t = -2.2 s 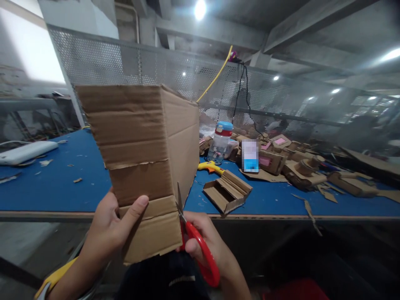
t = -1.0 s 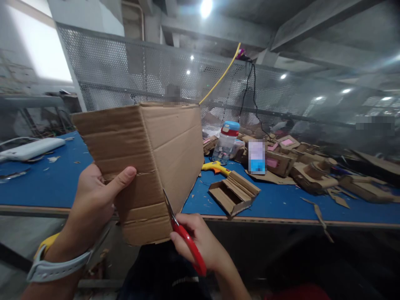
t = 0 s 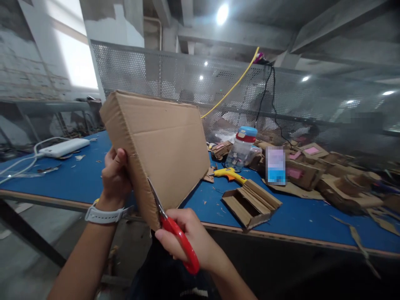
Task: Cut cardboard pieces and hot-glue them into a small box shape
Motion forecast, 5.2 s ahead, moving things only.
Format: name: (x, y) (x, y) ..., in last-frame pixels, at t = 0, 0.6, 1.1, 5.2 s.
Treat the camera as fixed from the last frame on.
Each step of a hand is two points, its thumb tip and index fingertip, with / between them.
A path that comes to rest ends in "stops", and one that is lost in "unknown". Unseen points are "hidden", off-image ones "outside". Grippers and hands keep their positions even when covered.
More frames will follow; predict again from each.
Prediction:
left hand: (125, 149)/(134, 145) (131, 151)/(135, 145) (133, 153)/(135, 145) unknown
right hand: (150, 242)/(170, 242) (158, 229)/(178, 239) (188, 260)/(164, 238) unknown

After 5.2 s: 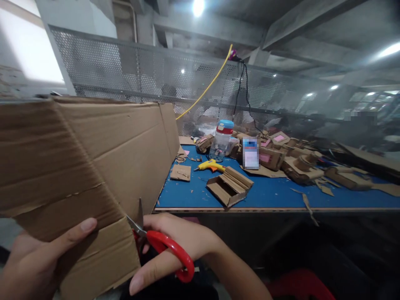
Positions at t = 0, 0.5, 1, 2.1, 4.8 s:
large folded cardboard sheet: hidden hidden (122, 159) (112, 151) hidden
red-handled scissors: hidden (168, 237) hidden (155, 224) (122, 228)

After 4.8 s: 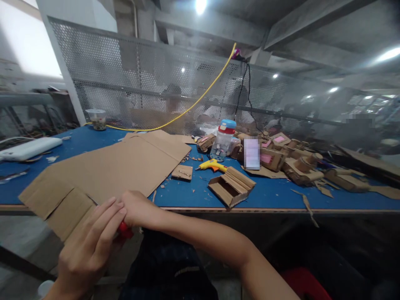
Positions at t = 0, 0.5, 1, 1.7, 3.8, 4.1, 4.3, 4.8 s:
large folded cardboard sheet: hidden (112, 168) (100, 160) (132, 149) (134, 144) (138, 142) (140, 147) (141, 151)
red-handled scissors: (124, 227) (113, 216) (130, 227) (164, 205) (142, 188) (153, 196) (151, 201) (164, 201)

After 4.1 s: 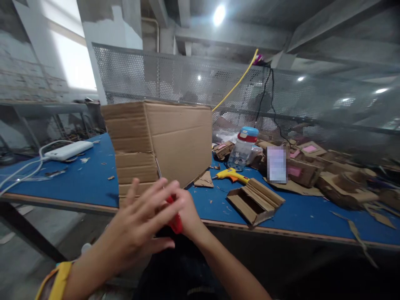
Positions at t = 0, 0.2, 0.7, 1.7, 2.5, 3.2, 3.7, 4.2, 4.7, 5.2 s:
large folded cardboard sheet: (159, 148) (161, 153) (163, 158) (164, 160) (165, 160) (163, 152) (173, 151) (182, 150) (181, 154) (180, 156)
red-handled scissors: (171, 204) (169, 210) (184, 212) (184, 211) (182, 209) (172, 193) (172, 185) (183, 194) (188, 197) (188, 198)
left hand: (171, 227)/(177, 199) (136, 167)/(103, 135) (153, 156)/(144, 147) (155, 158)/(143, 149) (164, 186)/(112, 134) (178, 224)/(195, 212) (178, 216)/(191, 204) (183, 205)/(194, 191) (169, 169)/(161, 161) (166, 174)/(159, 164)
right hand: (155, 200)/(161, 207) (147, 225)/(164, 218) (185, 229)/(175, 212) (185, 215)/(178, 215) (162, 210)/(179, 216) (162, 203)/(164, 211) unknown

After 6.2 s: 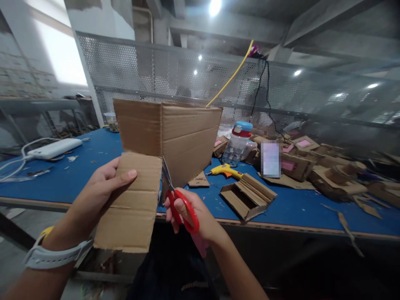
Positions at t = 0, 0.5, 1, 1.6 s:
large folded cardboard sheet: (166, 152) (162, 152) (158, 149) (153, 156)
left hand: (144, 173)/(143, 156) (140, 174)/(141, 160) (140, 174)/(123, 173) (132, 148)/(127, 140)
right hand: (175, 200)/(168, 208) (159, 199)/(173, 211) (158, 188)/(170, 206) (163, 204)/(182, 206)

